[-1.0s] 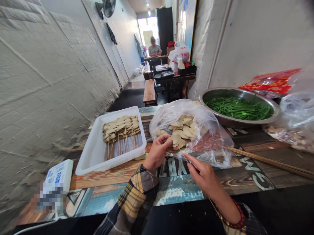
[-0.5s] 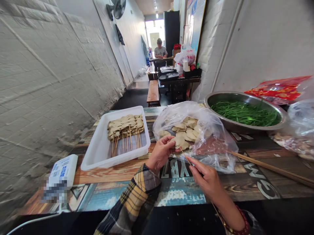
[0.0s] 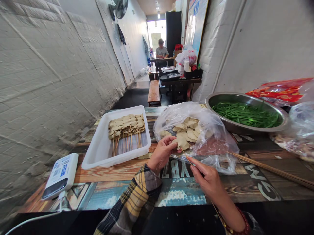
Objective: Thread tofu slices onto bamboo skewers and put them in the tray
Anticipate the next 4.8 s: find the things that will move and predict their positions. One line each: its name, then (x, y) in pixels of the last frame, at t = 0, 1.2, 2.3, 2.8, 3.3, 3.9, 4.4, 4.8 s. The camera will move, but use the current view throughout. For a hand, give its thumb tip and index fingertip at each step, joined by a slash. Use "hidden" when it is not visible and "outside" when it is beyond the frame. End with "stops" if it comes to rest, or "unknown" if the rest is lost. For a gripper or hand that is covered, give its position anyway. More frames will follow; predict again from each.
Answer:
oval tofu slice: (180, 142) (181, 144) (182, 146) (183, 144) (183, 144) (187, 147) (183, 144) (186, 147)
left hand: (180, 143)/(178, 141) (179, 142)/(179, 144) (181, 144)/(180, 148) (181, 143)/(180, 146) (179, 143)/(179, 147) (184, 144)/(184, 146) (181, 141)/(179, 148) (185, 144)/(179, 153)
right hand: (193, 167)/(186, 158) (193, 166)/(187, 157) (193, 166)/(185, 157) (193, 165)/(186, 156) (193, 164)/(187, 158) (193, 161)/(189, 161) (188, 163)/(185, 165) (190, 162)/(187, 166)

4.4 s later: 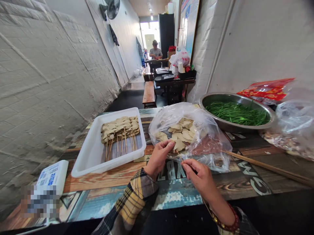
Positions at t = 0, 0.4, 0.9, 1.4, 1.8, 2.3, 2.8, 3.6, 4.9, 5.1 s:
bamboo skewer: (192, 177) (194, 177) (201, 174) (205, 174) (203, 174) (197, 179) stops
oval tofu slice: (178, 146) (181, 148) (190, 150) (195, 150) (192, 151) (184, 159) stops
oval tofu slice: hidden hidden (179, 146) (179, 146) (176, 146) (173, 138) (168, 137) (171, 139) (174, 142) (174, 142)
left hand: (176, 143)/(175, 150) (180, 145)/(175, 155) (174, 141)/(176, 142) (173, 147)/(174, 142) (169, 139)/(169, 142) (168, 136)/(167, 136) (168, 138)/(164, 138) (172, 140)/(168, 140) (173, 141)/(171, 141) (172, 140)/(170, 142)
right hand: (184, 164)/(181, 166) (186, 163)/(183, 167) (194, 159)/(191, 163) (199, 158)/(194, 161) (196, 160)/(192, 164) (190, 168)/(187, 172) (189, 169)/(186, 173) (189, 167)/(185, 170) stops

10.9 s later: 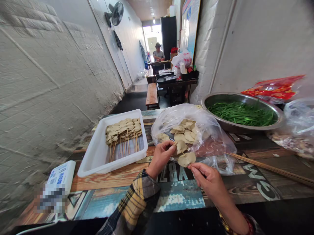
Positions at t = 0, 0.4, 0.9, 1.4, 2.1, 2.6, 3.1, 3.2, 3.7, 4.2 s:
bamboo skewer: (199, 179) (197, 178) (195, 179) (196, 178) (198, 174) (209, 167) (205, 168) (205, 168) (204, 167) (197, 176)
oval tofu slice: (186, 159) (186, 159) (182, 156) (182, 155) (183, 153) (200, 145) (195, 147) (195, 147) (194, 147) (185, 157)
oval tofu slice: (180, 147) (180, 147) (178, 147) (179, 149) (180, 144) (199, 137) (193, 139) (193, 139) (192, 139) (181, 149)
oval tofu slice: hidden hidden hidden hidden hidden (179, 147) (179, 147) (180, 146) (175, 143) (172, 140)
left hand: (177, 146)/(177, 150) (177, 145)/(179, 148) (175, 143)/(174, 149) (179, 145)/(176, 153) (180, 147)/(177, 148) (173, 144)/(174, 144) (178, 151)/(179, 149) (180, 153)/(180, 149) (173, 140)/(173, 144) (171, 140)/(169, 139)
right hand: (191, 168)/(187, 170) (191, 167)/(187, 171) (190, 170)/(186, 172) (190, 169)/(186, 172) (192, 166)/(189, 169) (206, 161)/(201, 160) (202, 162)/(197, 163) (202, 162)/(197, 163) (201, 163)/(196, 163) (195, 170)/(191, 172)

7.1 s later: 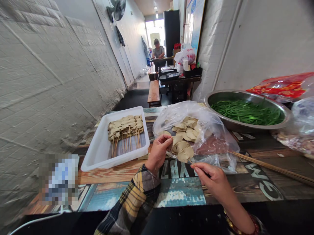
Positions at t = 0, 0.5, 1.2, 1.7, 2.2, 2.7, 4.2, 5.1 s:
bamboo skewer: (197, 173) (197, 173) (198, 171) (196, 171) (196, 171) (194, 171) (194, 171) (215, 164)
oval tofu slice: (185, 155) (186, 154) (187, 153) (185, 154) (185, 153) (184, 153) (185, 154) (208, 146)
oval tofu slice: (183, 147) (183, 147) (184, 145) (180, 148) (182, 146) (181, 146) (183, 147) (207, 137)
oval tofu slice: (177, 140) (178, 139) (180, 137) (176, 140) (178, 138) (177, 138) (180, 138) (205, 130)
left hand: (174, 139)/(172, 139) (174, 140)/(172, 140) (176, 140)/(176, 139) (176, 141)/(173, 141) (173, 138)/(176, 138) (176, 140)/(177, 140) (179, 140)/(181, 142) (176, 143)/(177, 141)
right hand: (196, 168)/(190, 169) (195, 168)/(190, 168) (197, 165)/(192, 168) (195, 166)/(191, 169) (195, 166)/(191, 168) (193, 167)/(188, 168) (193, 167)/(188, 167) (213, 157)/(208, 155)

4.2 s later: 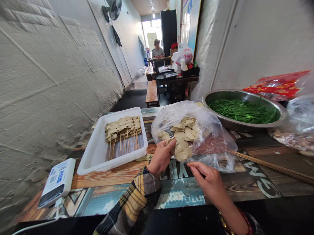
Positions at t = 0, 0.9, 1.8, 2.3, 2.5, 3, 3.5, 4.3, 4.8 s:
bamboo skewer: (193, 171) (214, 164) (211, 163) (210, 164) (208, 163) (206, 163) (205, 166) (195, 173) (196, 173)
oval tofu slice: (184, 155) (207, 146) (204, 146) (203, 146) (201, 146) (200, 147) (197, 149) (186, 160) (187, 160)
oval tofu slice: (182, 147) (205, 137) (202, 138) (201, 138) (199, 138) (198, 139) (194, 141) (182, 153) (183, 152)
oval tofu slice: (179, 138) (204, 129) (200, 130) (199, 131) (198, 131) (196, 132) (191, 134) (178, 146) (180, 146)
oval tofu slice: hidden (181, 144) (181, 144) (181, 144) (181, 144) (180, 144) (177, 141) (171, 135) (171, 135)
left hand: (177, 141)/(179, 142) (174, 143)/(175, 141) (175, 140)/(177, 140) (175, 147)/(177, 144) (174, 147)/(177, 147) (174, 145)/(177, 147) (170, 136)/(169, 137) (169, 136)/(164, 134) (172, 138)/(167, 135)
right hand: (192, 167)/(187, 167) (211, 157)/(207, 155) (209, 157)/(203, 156) (208, 158)/(202, 156) (207, 158)/(201, 156) (205, 159)/(199, 157) (203, 161)/(197, 160) (194, 169)/(190, 173) (195, 168)/(190, 172)

